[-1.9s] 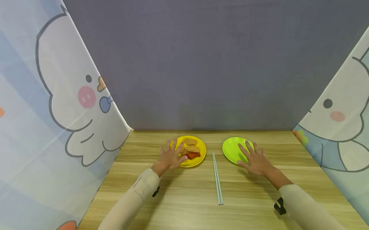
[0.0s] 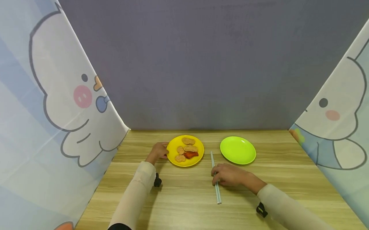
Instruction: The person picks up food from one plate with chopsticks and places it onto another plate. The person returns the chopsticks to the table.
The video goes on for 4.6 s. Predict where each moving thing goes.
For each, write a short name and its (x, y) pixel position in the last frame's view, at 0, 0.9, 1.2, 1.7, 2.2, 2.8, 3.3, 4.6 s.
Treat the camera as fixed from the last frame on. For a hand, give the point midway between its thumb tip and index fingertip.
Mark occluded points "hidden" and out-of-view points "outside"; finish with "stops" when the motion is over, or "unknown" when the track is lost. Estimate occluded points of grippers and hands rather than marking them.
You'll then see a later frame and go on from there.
pair of pale blue chopsticks: (216, 178) (216, 178) (216, 178) (211, 174) (220, 161) (217, 156) (217, 159) (223, 148)
right hand: (217, 189) (215, 190) (215, 190) (212, 181) (214, 164) (217, 157) (216, 161) (216, 148)

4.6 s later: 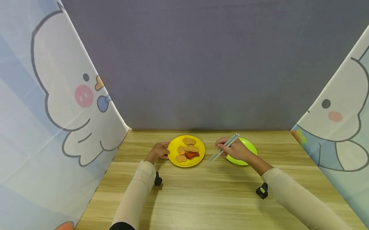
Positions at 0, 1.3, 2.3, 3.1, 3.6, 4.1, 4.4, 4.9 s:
pair of pale blue chopsticks: (224, 148) (214, 146) (214, 146) (220, 145) (228, 143) (239, 143) (245, 143) (255, 145)
red-brown chicken drumstick: (191, 155) (191, 155) (191, 155) (194, 152) (201, 149) (209, 147) (215, 146) (223, 146)
right hand: (217, 149) (212, 140) (214, 141) (221, 139) (230, 137) (241, 137) (247, 137) (258, 139)

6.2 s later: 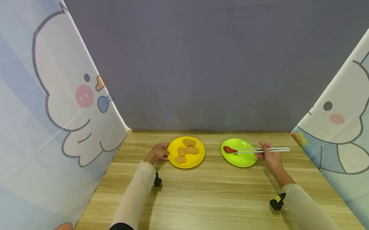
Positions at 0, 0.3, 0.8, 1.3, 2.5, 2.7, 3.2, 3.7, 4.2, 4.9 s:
pair of pale blue chopsticks: (261, 151) (261, 150) (260, 147) (246, 145) (223, 144) (219, 145) (216, 146) (214, 147) (215, 146) (217, 145)
right hand: (265, 145) (265, 144) (263, 141) (249, 139) (223, 138) (220, 138) (215, 140) (214, 141) (215, 141) (219, 139)

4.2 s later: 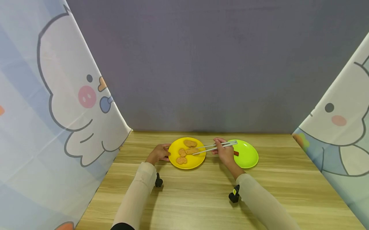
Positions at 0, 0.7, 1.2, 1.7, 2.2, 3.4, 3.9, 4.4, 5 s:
pair of pale blue chopsticks: (216, 147) (218, 146) (224, 145) (233, 144) (241, 143) (257, 144) (261, 146) stops
golden fried chicken wing: (193, 151) (194, 149) (198, 147) (206, 146) (213, 144) (228, 143) (232, 144) (234, 144) (234, 146)
right hand: (216, 142) (220, 140) (227, 139) (236, 138) (245, 137) (261, 138) (265, 140) (268, 142) (267, 143)

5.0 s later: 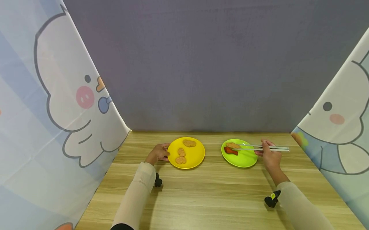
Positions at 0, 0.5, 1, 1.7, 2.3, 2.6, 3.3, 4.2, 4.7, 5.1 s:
pair of pale blue chopsticks: (261, 148) (260, 148) (260, 148) (255, 144) (245, 145) (236, 147) (224, 149) (210, 151) (206, 152) (205, 152)
right hand: (266, 143) (265, 142) (265, 141) (259, 138) (247, 138) (239, 140) (225, 142) (209, 145) (205, 146) (204, 146)

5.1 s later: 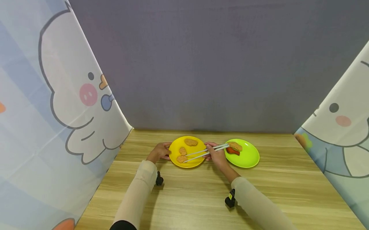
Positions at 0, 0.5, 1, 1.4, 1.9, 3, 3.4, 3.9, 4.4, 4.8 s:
pair of pale blue chopsticks: (206, 152) (207, 152) (210, 151) (217, 151) (226, 150) (248, 152) (255, 153) (261, 155) (266, 157) (267, 158)
golden chicken nugget: (182, 159) (183, 159) (185, 158) (191, 156) (199, 154) (218, 152) (223, 154) (229, 155) (233, 156) (235, 157)
right hand: (206, 146) (206, 146) (211, 145) (218, 144) (228, 143) (251, 145) (258, 147) (265, 149) (269, 151) (271, 152)

